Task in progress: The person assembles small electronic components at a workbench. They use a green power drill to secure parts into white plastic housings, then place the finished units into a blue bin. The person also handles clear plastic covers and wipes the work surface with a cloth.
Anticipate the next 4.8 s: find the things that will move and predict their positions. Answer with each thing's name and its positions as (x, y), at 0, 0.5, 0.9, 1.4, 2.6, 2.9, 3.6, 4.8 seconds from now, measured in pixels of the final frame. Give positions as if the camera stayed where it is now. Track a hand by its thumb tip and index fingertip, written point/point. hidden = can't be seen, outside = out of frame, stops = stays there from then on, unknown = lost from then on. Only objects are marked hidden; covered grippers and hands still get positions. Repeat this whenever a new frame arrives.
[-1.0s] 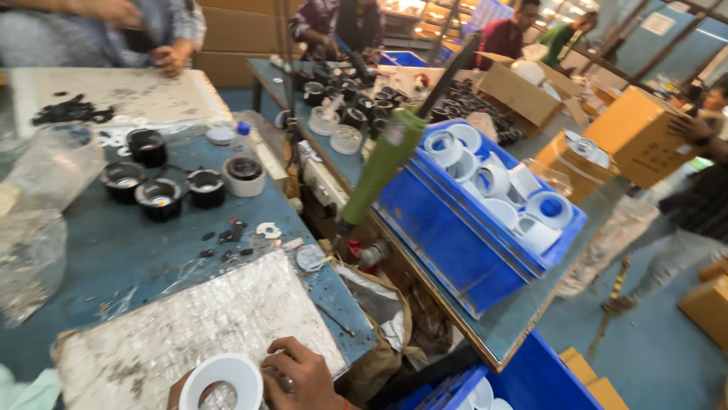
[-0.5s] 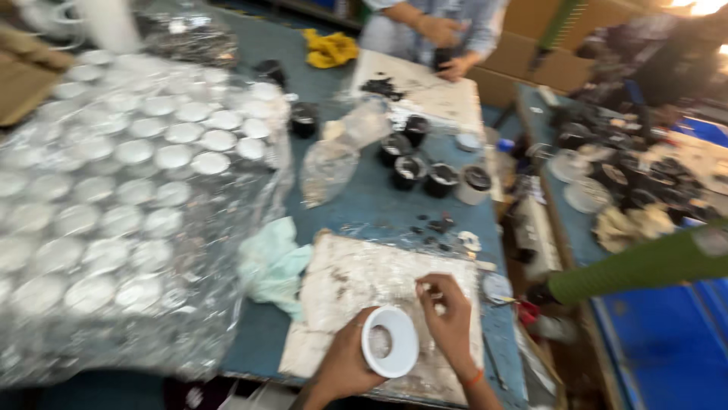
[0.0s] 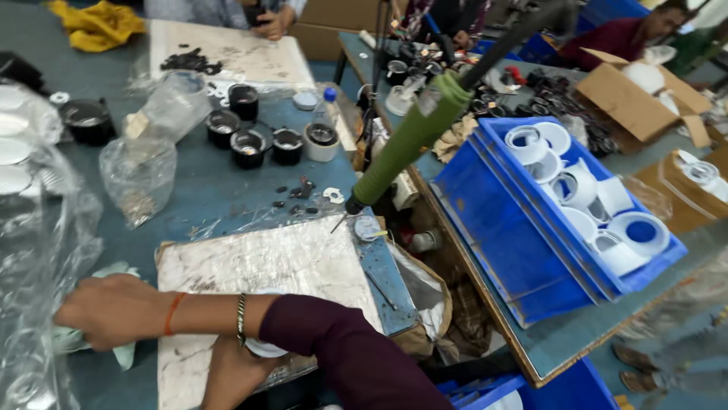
white plastic housing: (266, 339) (240, 329) (248, 336) (249, 343) (246, 347) (186, 348) (226, 336) (204, 332)
light green cloth: (105, 319) (281, 253) (256, 345) (263, 299) (259, 332) (326, 322) (342, 298) (272, 310)
left hand: (289, 356)/(267, 317) (265, 343)/(224, 304) (263, 352)/(225, 308) (268, 370)/(242, 308) (260, 355)/(228, 322) (227, 351)/(153, 334) (250, 364)/(217, 306) (235, 359)/(198, 306)
right hand: (94, 341)/(64, 323) (271, 259)/(271, 234) (280, 364)/(239, 357) (278, 326)/(247, 324) (276, 361)/(252, 352) (331, 311)/(318, 310) (352, 286)/(348, 271) (288, 313)/(263, 304)

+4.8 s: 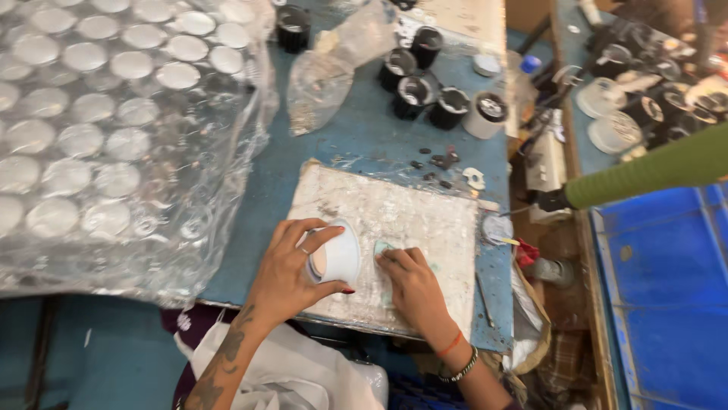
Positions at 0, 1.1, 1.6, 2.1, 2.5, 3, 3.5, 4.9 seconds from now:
white plastic housing: (334, 256) (362, 247) (384, 270) (380, 273) (382, 275) hidden hidden (395, 266)
light green cloth: (386, 264) (442, 281) stops
small round reflector lens: (227, 60) (227, 60) (227, 60) (227, 60) (227, 60) (216, 73) (178, 82) (317, 282)
left hand: (348, 293)/(339, 232) (398, 289)/(390, 230) (394, 303)/(379, 238) (383, 304)/(369, 235) (376, 299)/(364, 245) (317, 280)/(310, 258) (316, 271)/(315, 265) (294, 288)/(299, 262)
right hand: (398, 275)/(381, 255) (408, 281)/(442, 259) (439, 298)/(458, 277) (448, 288)/(457, 268) (371, 192)/(369, 174) (196, 98)/(191, 72) (192, 65)/(192, 64) (572, 318)/(574, 316)

